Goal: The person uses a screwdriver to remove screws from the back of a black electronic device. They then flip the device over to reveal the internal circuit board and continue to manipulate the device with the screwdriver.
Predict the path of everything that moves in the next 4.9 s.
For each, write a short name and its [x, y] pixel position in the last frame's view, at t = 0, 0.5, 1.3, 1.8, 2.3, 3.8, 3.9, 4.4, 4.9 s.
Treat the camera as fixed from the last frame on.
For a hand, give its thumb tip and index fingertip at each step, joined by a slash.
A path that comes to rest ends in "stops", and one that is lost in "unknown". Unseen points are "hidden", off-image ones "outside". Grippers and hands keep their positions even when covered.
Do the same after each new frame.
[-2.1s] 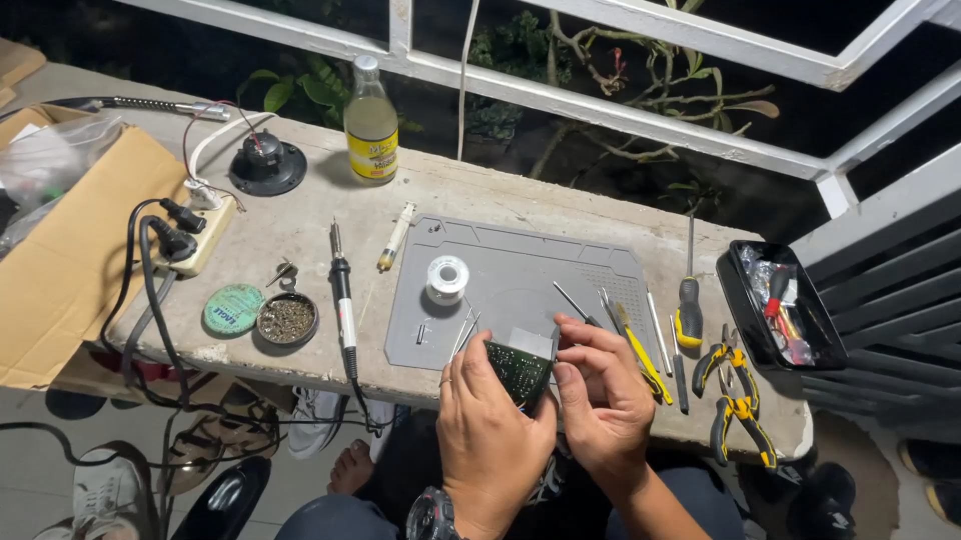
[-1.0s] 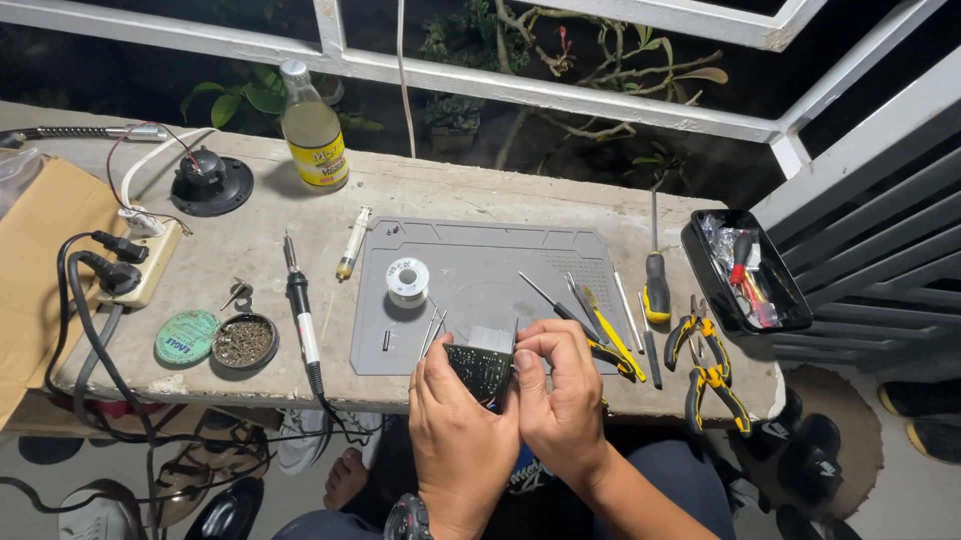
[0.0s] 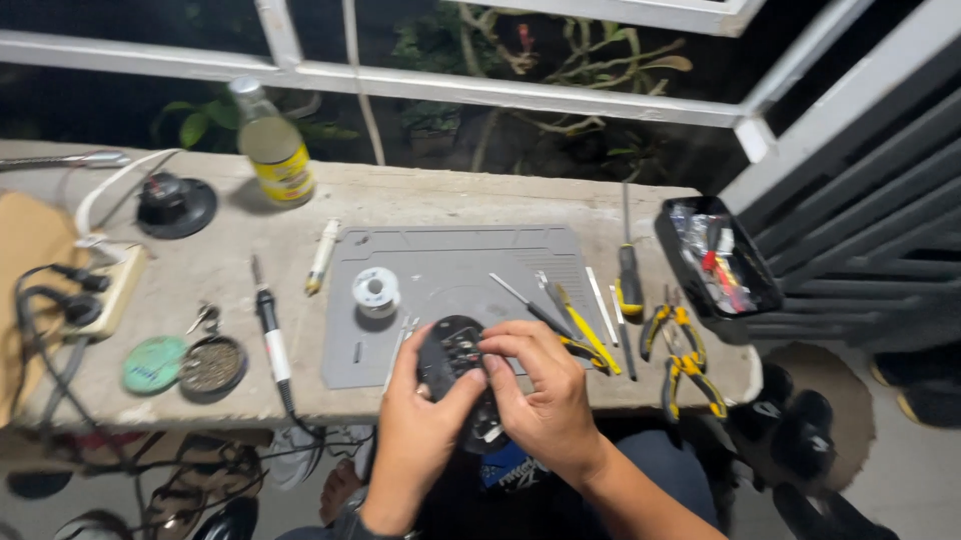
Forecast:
black oval electronic device with circuit board: [463, 381] [481, 390] [471, 387] [476, 399] stops
large yellow and black screwdriver: [629, 262] [629, 262] [727, 233] [691, 269] [681, 306] [633, 316] [634, 319] [623, 315] [615, 278]
left hand: [477, 374]/[443, 326] [494, 379]/[472, 341] [483, 375]/[459, 336] [488, 391]/[475, 340] [491, 383]/[479, 341] [493, 392]/[483, 347] [494, 391]/[484, 347] [491, 391]/[481, 347] [487, 384]/[478, 351]
right hand: [492, 354]/[483, 349] [636, 338]/[628, 330] [774, 271]/[822, 248] [712, 255]/[863, 195] [683, 301]/[862, 263] [625, 320]/[753, 269] [611, 320]/[764, 272] [619, 335]/[739, 259] [620, 295]/[665, 211]

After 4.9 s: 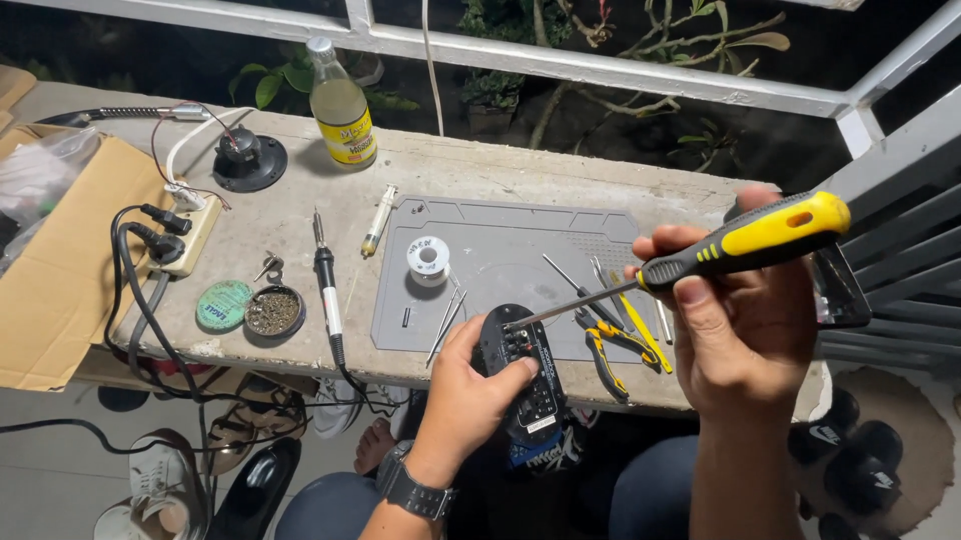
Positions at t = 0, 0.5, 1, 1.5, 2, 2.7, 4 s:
large yellow and black screwdriver: [683, 264] [687, 274] [696, 280] [725, 286] [724, 273] [728, 282] [700, 283]
right hand: [687, 283]/[750, 196] [688, 286]/[879, 223] [697, 287]/[876, 212] [664, 299]/[844, 247] [695, 293]/[840, 209] [667, 302]/[860, 229] [663, 311]/[850, 234]

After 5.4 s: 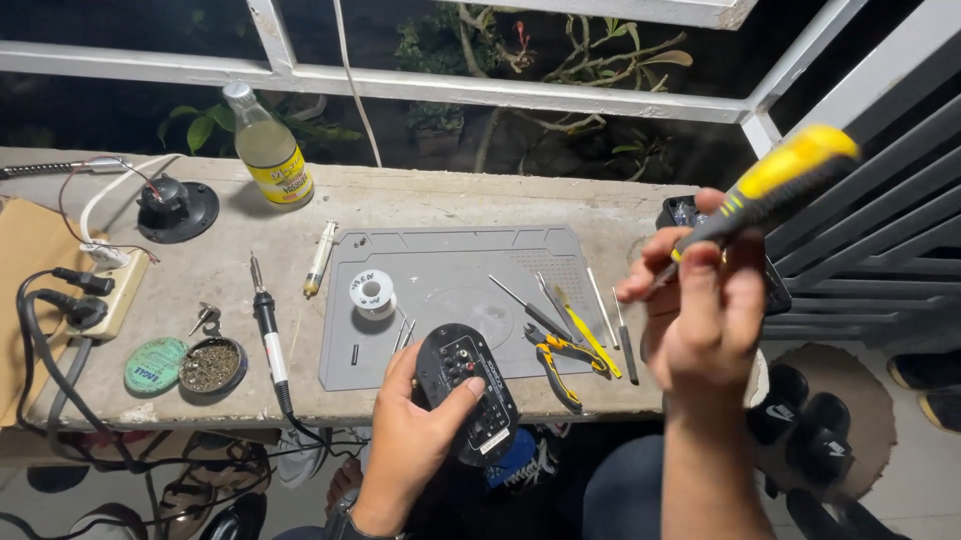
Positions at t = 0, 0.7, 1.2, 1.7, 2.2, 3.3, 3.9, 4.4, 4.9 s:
black oval electronic device with circuit board: [467, 393] [461, 389] [447, 389] [438, 386] [423, 380] [457, 371] [462, 375] [462, 374] [453, 372]
large yellow and black screwdriver: [736, 214] [576, 278] [550, 291] stops
left hand: [477, 382]/[456, 344] [455, 415]/[448, 333] [438, 410]/[434, 339] [427, 409]/[418, 330] [411, 404]/[399, 326] [464, 384]/[430, 327] [469, 388]/[437, 330] [473, 387]/[438, 331] [470, 380]/[433, 327]
right hand: [702, 246]/[704, 204] [567, 277]/[578, 262] [461, 286]/[454, 280] [375, 233]/[368, 230] [397, 233]/[400, 235] [461, 325]/[459, 332] [464, 325]/[458, 330] [467, 326]/[461, 334] [457, 333]/[451, 333]

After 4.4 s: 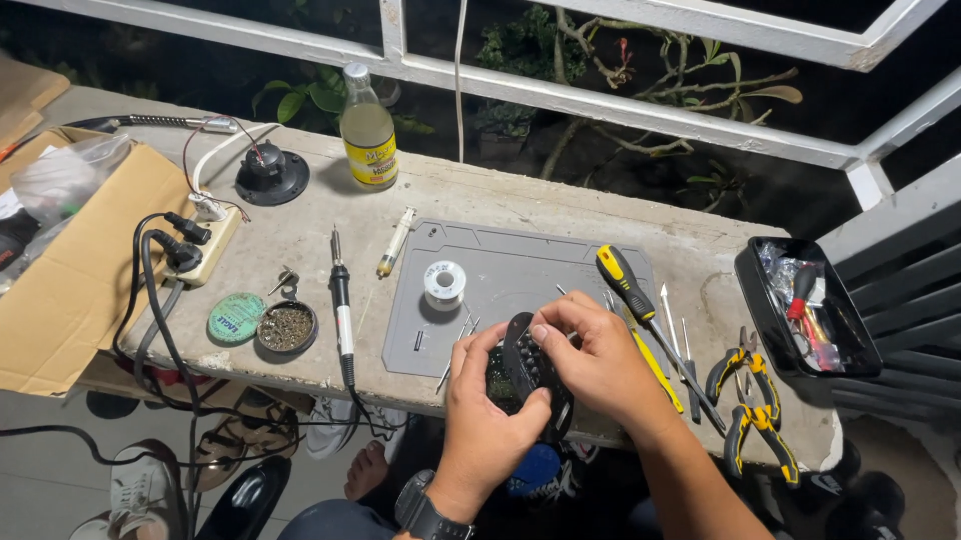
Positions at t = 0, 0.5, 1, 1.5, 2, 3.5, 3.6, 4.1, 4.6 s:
black oval electronic device with circuit board: [529, 376] [521, 373] [520, 375] [526, 371] [523, 372] [517, 373] [517, 373] [527, 375] [512, 388]
left hand: [539, 392]/[511, 329] [537, 384]/[508, 325] [548, 385]/[513, 327] [536, 388]/[505, 326] [537, 388]/[508, 328] [540, 389]/[510, 328] [541, 390]/[509, 332] [529, 386]/[503, 327] [514, 384]/[510, 336]
right hand: [539, 330]/[531, 337] [532, 335]/[524, 334] [534, 329]/[541, 343] [546, 317]/[540, 324] [528, 327]/[537, 339] [529, 328]/[540, 344] [528, 326]/[541, 344] [594, 286]/[601, 322] [637, 302]/[643, 279]

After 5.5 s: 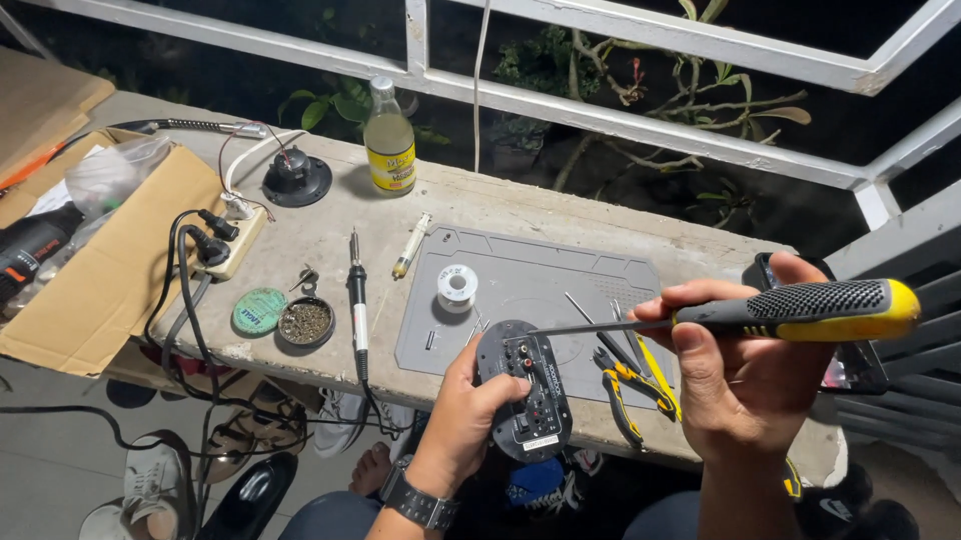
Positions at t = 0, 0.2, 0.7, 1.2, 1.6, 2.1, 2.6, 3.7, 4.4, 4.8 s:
large yellow and black screwdriver: [728, 316] [711, 316] [703, 313] [701, 305] [698, 310] [693, 290] [686, 289] [697, 310] [683, 297] [606, 190]
left hand: [524, 383]/[527, 346] [523, 383]/[528, 345] [525, 383]/[528, 347] [534, 390]/[536, 350] [534, 390]/[535, 346] [534, 391]/[533, 344] [534, 388]/[534, 347] [535, 398]/[541, 362] [534, 386]/[535, 349] [520, 378]/[502, 328]
right hand: [685, 327]/[774, 261] [674, 327]/[756, 263] [667, 326]/[743, 263] [661, 323]/[745, 279] [626, 330]/[647, 276] [605, 318]/[632, 269] [584, 315]/[600, 279] [681, 327]/[862, 256] [673, 308]/[755, 230] [556, 167]/[553, 153]

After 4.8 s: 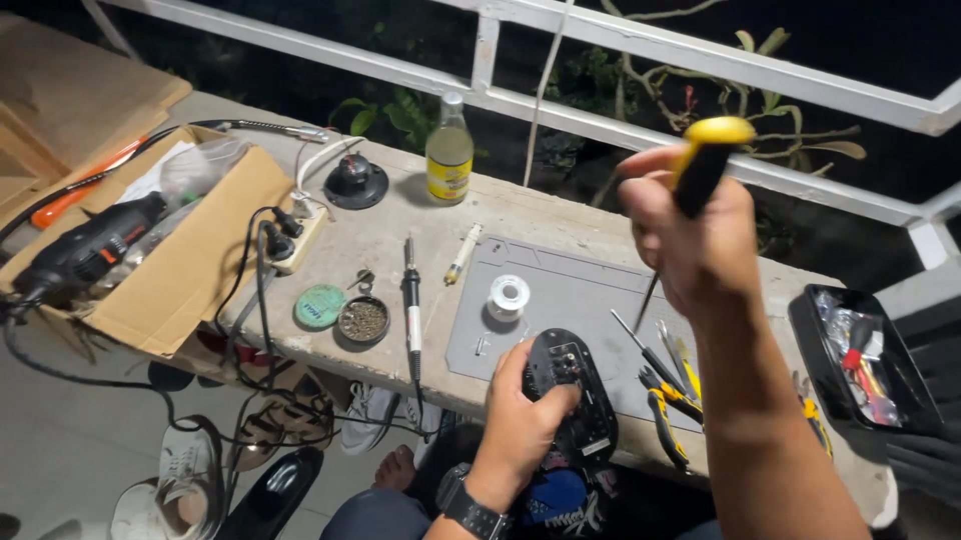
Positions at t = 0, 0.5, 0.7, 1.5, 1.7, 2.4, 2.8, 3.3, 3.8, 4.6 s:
large yellow and black screwdriver: [685, 213] [543, 240] [541, 242] [614, 362] [610, 369] [609, 370] [703, 293] [808, 305] [791, 326] [766, 315]
left hand: [573, 389]/[553, 340] [562, 383]/[556, 343] [562, 385]/[553, 336] [536, 345]/[548, 333] [540, 347]/[566, 342] [541, 351]/[556, 335] [535, 355]/[560, 359] [531, 356]/[568, 346] [538, 362]/[550, 381] [546, 365]/[567, 378]
right hand: [630, 188]/[627, 174] [503, 247]/[508, 243] [505, 245]/[511, 242] [577, 373]/[568, 356] [583, 381]/[567, 360] [584, 379]/[568, 358] [690, 327]/[677, 261] [767, 313]/[799, 267] [727, 337]/[755, 305] [705, 342]/[723, 296]

